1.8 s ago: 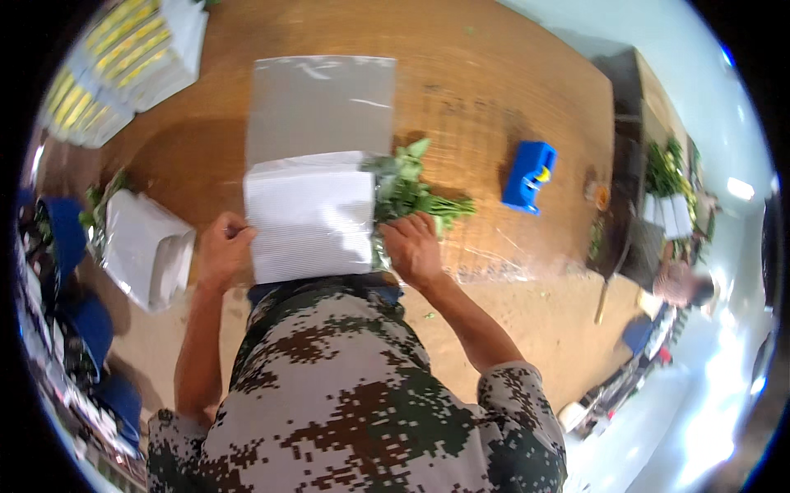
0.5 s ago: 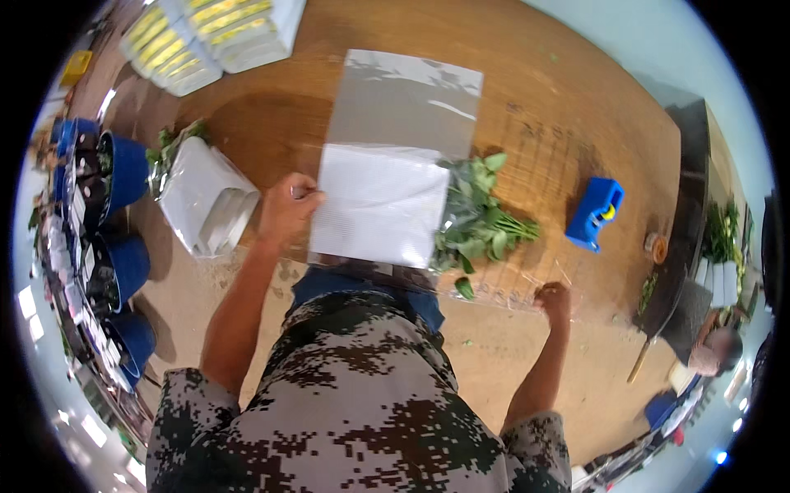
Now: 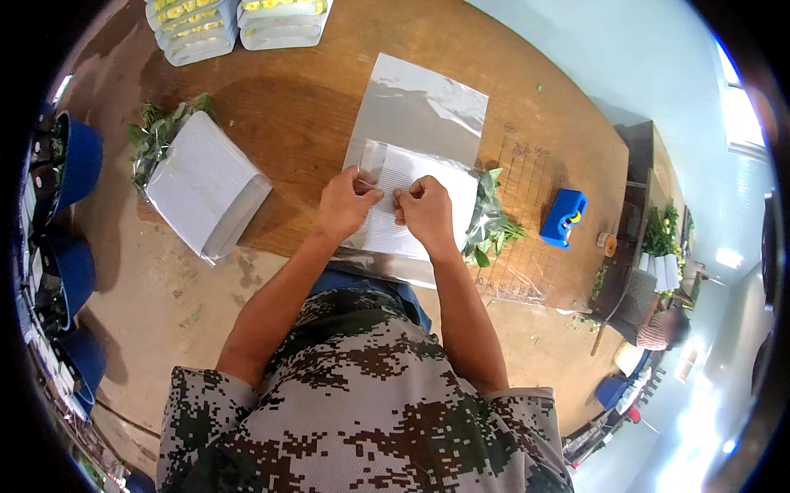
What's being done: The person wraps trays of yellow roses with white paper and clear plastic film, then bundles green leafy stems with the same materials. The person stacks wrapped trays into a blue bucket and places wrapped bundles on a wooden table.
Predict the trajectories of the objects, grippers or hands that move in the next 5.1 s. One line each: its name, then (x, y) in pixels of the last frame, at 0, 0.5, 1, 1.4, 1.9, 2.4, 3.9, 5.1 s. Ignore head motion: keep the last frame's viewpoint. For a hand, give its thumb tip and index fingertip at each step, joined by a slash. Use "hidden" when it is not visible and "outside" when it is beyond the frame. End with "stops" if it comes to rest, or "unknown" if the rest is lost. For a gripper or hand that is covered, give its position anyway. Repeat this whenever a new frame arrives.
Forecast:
yellow rose bundle in white corrugated paper: (426, 203) (428, 207) (427, 209) (417, 205) (415, 203) (413, 205) (426, 203) (175, 174)
clear plastic film sheet: (410, 203) (413, 205) (412, 207) (402, 205) (402, 200) (401, 204) (412, 205) (174, 177)
left hand: (377, 192)/(368, 184) (377, 189)/(369, 182) (368, 192)/(359, 176) (453, 265)/(447, 252) (455, 268)/(442, 247) (454, 267)/(443, 248) (466, 202)/(459, 190) (129, 216)/(139, 204)
right hand: (398, 190)/(409, 198) (399, 234)/(409, 253) (475, 225)/(468, 232) (455, 218)/(450, 229) (568, 224)/(571, 225) (556, 240)/(551, 242) (432, 280)/(437, 291) (191, 85)/(179, 126)

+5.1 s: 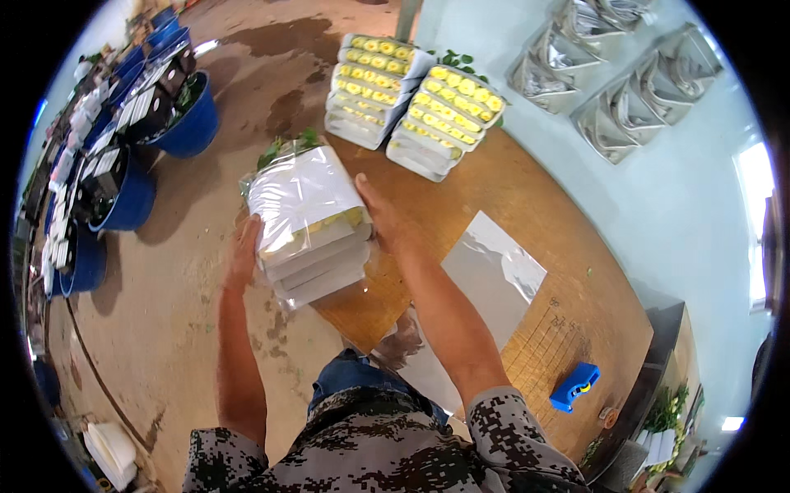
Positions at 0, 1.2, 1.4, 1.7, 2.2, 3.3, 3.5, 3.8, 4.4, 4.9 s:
yellow rose bundle in white corrugated paper: (458, 102) (458, 104) (464, 106) (463, 109) (554, 154) (481, 393) (472, 358) (458, 348) (452, 344) (456, 341)
left hand: (254, 219)/(261, 215) (423, 70)/(419, 81) (424, 81)/(421, 82) (432, 82)/(429, 87) (537, 134)/(512, 107) (444, 375)/(468, 381) (436, 354)/(455, 369) (425, 341)/(448, 357) (424, 341)/(443, 356) (363, 372)/(353, 365)
right hand: (365, 171)/(332, 189) (502, 146)/(482, 154) (513, 110)/(485, 103) (505, 108)/(480, 104) (596, 200)/(577, 174) (493, 437)/(527, 386) (482, 333)/(500, 312) (466, 293)/(475, 290) (461, 285)/(462, 287) (484, 315)/(486, 304)

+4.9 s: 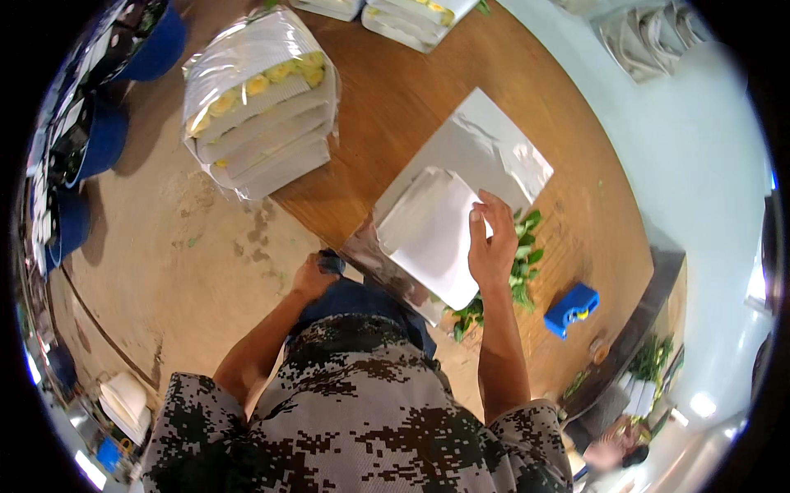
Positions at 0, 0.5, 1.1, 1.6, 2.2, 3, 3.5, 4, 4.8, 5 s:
yellow rose bundle in white corrugated paper: (442, 240) (456, 248) (456, 248) (456, 248) (456, 248) (456, 248) (460, 246) (458, 244) (424, 231) (424, 233)
clear plastic film sheet: (475, 160) (454, 207) (446, 180) (450, 193) (465, 213) (471, 230) (481, 219) (493, 220) (482, 202) (483, 203)
left hand: (339, 273)/(329, 265) (339, 284)/(336, 278) (384, 275)/(368, 261) (363, 283)/(357, 271) (361, 279)/(363, 262) (367, 260)/(362, 267) (384, 201)/(379, 183) (393, 213)/(386, 206) (380, 207)/(372, 190) (382, 207)/(378, 187)
right hand: (478, 211)/(481, 198) (382, 310)/(384, 301) (378, 279)/(382, 277) (408, 289)/(414, 286) (389, 281)/(389, 278) (442, 340)/(448, 336) (482, 277)/(483, 274) (484, 267)/(484, 264) (577, 322)/(573, 324) (566, 318)/(556, 319)

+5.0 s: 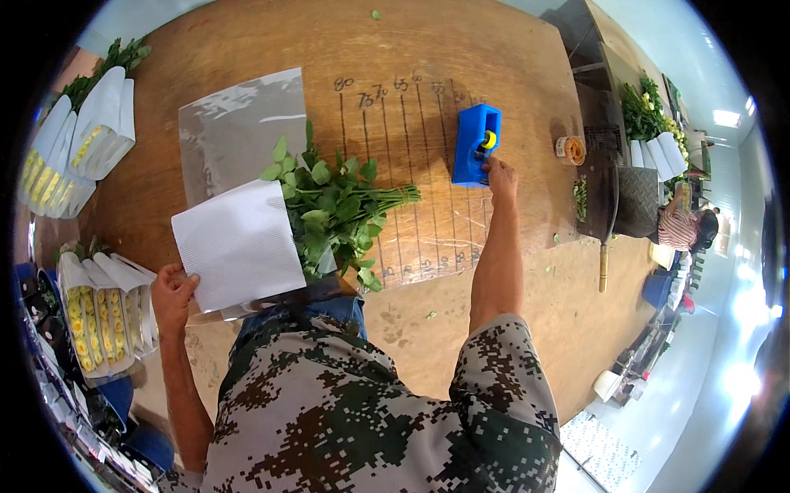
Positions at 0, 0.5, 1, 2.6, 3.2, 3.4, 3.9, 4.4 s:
yellow rose bundle in white corrugated paper: (262, 239) (268, 226) (229, 255) (243, 244) (208, 221) (214, 218) (224, 224) (224, 230)
clear plastic film sheet: (241, 185) (257, 157) (210, 194) (225, 197) (245, 158) (239, 152) (257, 153) (218, 162)
left hand: (194, 277)/(184, 266) (191, 262)/(185, 242) (177, 291)/(174, 267) (205, 272)/(189, 250) (184, 262)/(200, 264) (199, 232)/(216, 238) (211, 157)/(214, 159) (182, 168)/(191, 162)
right hand: (490, 155)/(483, 165) (487, 198)/(484, 201) (386, 230)/(388, 216) (261, 261)/(258, 225) (231, 247)/(203, 177) (243, 275)/(208, 208) (225, 247)/(223, 195) (217, 187)/(211, 133)

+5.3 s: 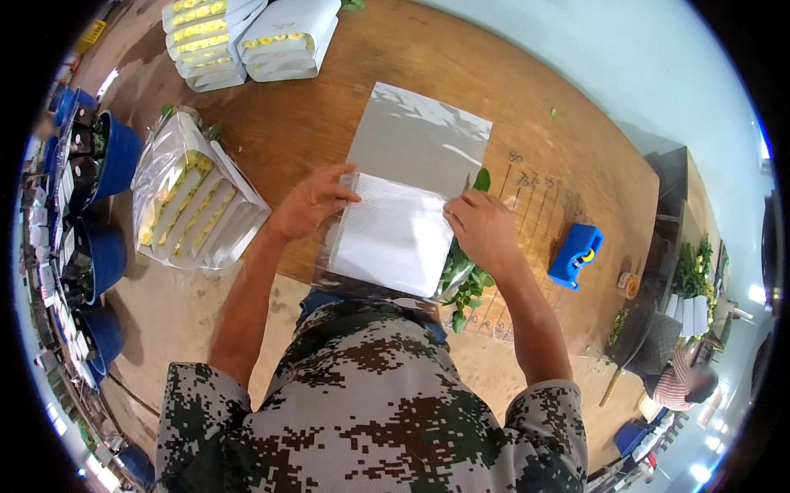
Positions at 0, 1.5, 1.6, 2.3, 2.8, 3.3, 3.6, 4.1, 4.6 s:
clear plastic film sheet: (393, 234) (385, 239) (381, 237) (372, 233) (384, 235) (393, 237) (390, 235) (400, 238) (396, 239)
left hand: (343, 205)/(356, 202) (329, 233)/(324, 221) (329, 232)/(326, 220) (323, 227)/(316, 214) (335, 227)/(327, 216) (356, 233)/(349, 215) (360, 234)/(354, 215) (355, 232)/(354, 215) (341, 232)/(337, 216)
right hand: (454, 215)/(455, 216) (488, 292)/(487, 288) (522, 280)/(527, 274) (572, 284)/(567, 284) (523, 314)/(525, 317) (377, 244)/(388, 252) (370, 229)/(378, 242) (421, 262)/(419, 278) (463, 272)/(457, 277)

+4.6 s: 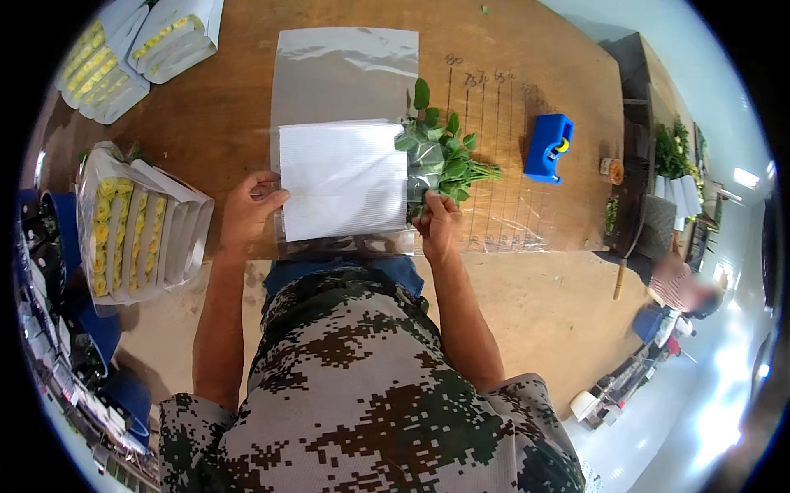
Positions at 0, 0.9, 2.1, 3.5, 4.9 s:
yellow rose bundle in white corrugated paper: (363, 177) (350, 177) (352, 175) (370, 174) (140, 357)
clear plastic film sheet: (346, 180) (329, 179) (334, 180) (356, 179) (151, 361)
left hand: (285, 194)/(277, 179) (409, 259)/(391, 237) (425, 252)/(409, 228) (387, 140)/(363, 133) (131, 351)/(141, 317)
right hand: (431, 192)/(426, 199) (540, 154)/(535, 158) (417, 195)/(425, 193) (366, 231)/(362, 218) (164, 381)/(134, 341)

